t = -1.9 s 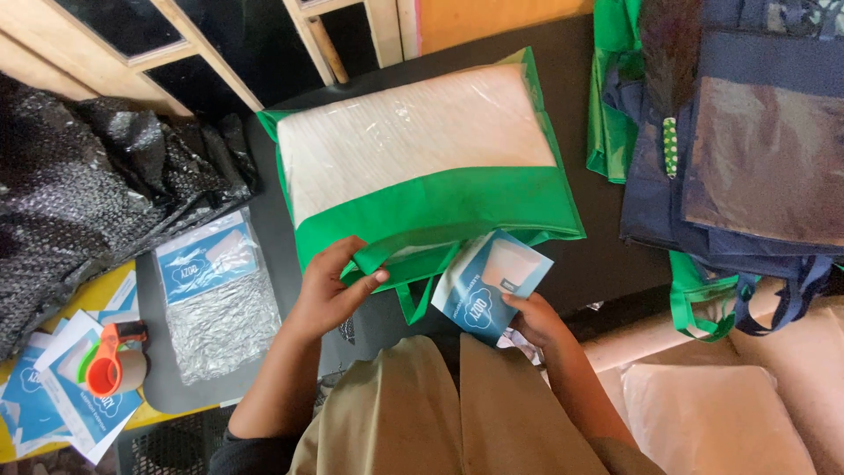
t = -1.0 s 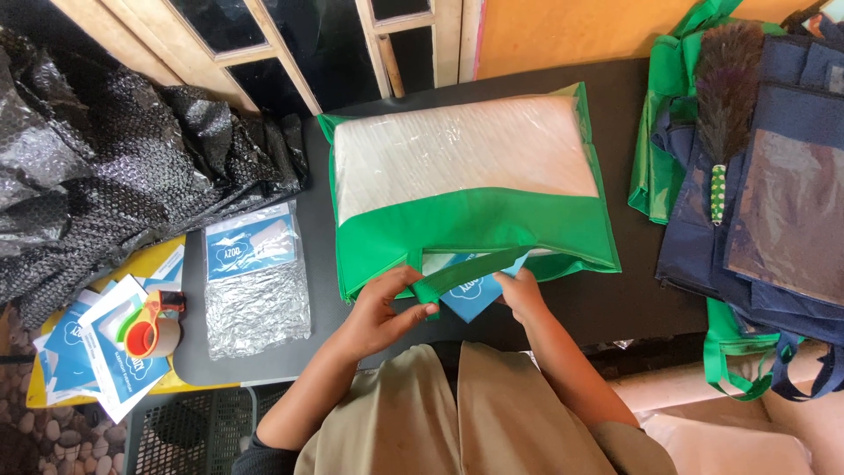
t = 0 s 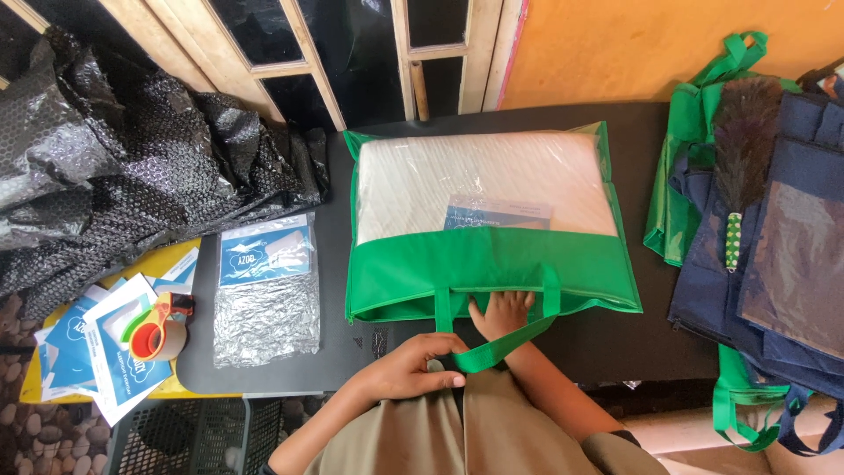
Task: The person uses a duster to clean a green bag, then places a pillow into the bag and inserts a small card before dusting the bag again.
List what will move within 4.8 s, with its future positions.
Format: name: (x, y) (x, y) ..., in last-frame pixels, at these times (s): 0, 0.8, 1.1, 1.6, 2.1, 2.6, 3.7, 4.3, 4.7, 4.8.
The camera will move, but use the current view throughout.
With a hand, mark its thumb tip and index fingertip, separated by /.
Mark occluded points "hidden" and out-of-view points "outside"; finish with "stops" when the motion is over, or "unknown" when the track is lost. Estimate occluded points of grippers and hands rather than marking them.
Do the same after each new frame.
blue and white product card: (497, 227) (485, 192) stops
feather duster with green handle: (742, 161) (742, 161) (742, 161) (742, 161) (742, 161) (742, 161) (712, 125) (466, 147) (436, 232) (449, 165)
left hand: (463, 381)/(470, 367) (367, 296)/(358, 282) (358, 307)/(356, 305) (364, 307)/(360, 306) (332, 301)/(330, 298) (318, 308)/(314, 306) (410, 275)/(364, 250) stops
right hand: (472, 298)/(494, 287) (463, 327)/(469, 300) (448, 331)/(442, 324) (362, 316)/(369, 315) (464, 309)/(466, 310) (645, 318)/(649, 319) (667, 207)/(676, 196) (520, 203)/(517, 190) (517, 231)/(509, 223) (515, 214)/(511, 203)

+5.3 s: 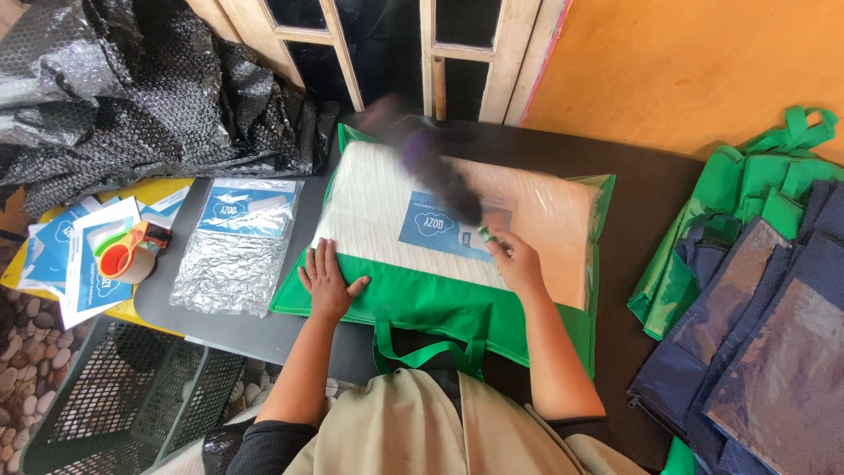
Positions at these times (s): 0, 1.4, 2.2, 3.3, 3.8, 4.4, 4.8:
green zippered bag with white pillow: (451, 248) (451, 248) (451, 248) (451, 248) (454, 244) (472, 312) (456, 255)
feather duster with green handle: (438, 175) (464, 289) (656, 267) (701, 292) (731, 381) stops
left hand: (372, 281)/(331, 242) (369, 282)/(331, 243) (370, 279)/(331, 243) (353, 287)/(307, 251) (327, 282)/(314, 281) (172, 215)/(172, 211) (327, 259)/(306, 233)
right hand: (489, 246)/(490, 234) (565, 312)/(558, 299) (665, 339)/(666, 323) (681, 355)/(695, 348) (565, 357)/(594, 308) (764, 304)/(775, 348) (582, 302)/(602, 285)

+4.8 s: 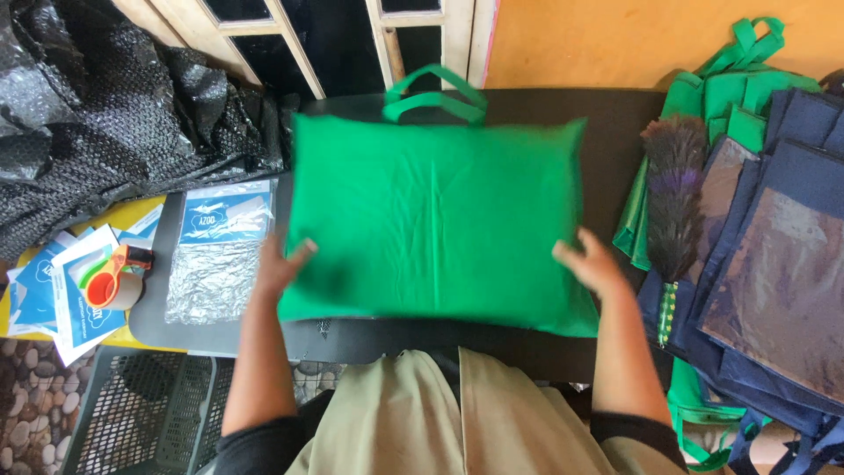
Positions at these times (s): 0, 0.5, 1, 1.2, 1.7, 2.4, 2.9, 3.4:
feather duster with green handle: (673, 222) (663, 193) (346, 215) (326, 127) (323, 198) (384, 177) (519, 180) (517, 172)
left hand: (308, 247)/(283, 225) (322, 267)/(286, 246) (313, 270)/(288, 257) (306, 270)/(286, 262) (307, 276)/(289, 268) (308, 273)/(287, 265) stops
right hand: (562, 243)/(581, 225) (644, 290)/(672, 284) (489, 279)/(475, 259) (486, 227)/(479, 211) (475, 240)/(469, 229) (490, 220)/(488, 208) (576, 232)/(576, 219) (579, 234)/(578, 221)

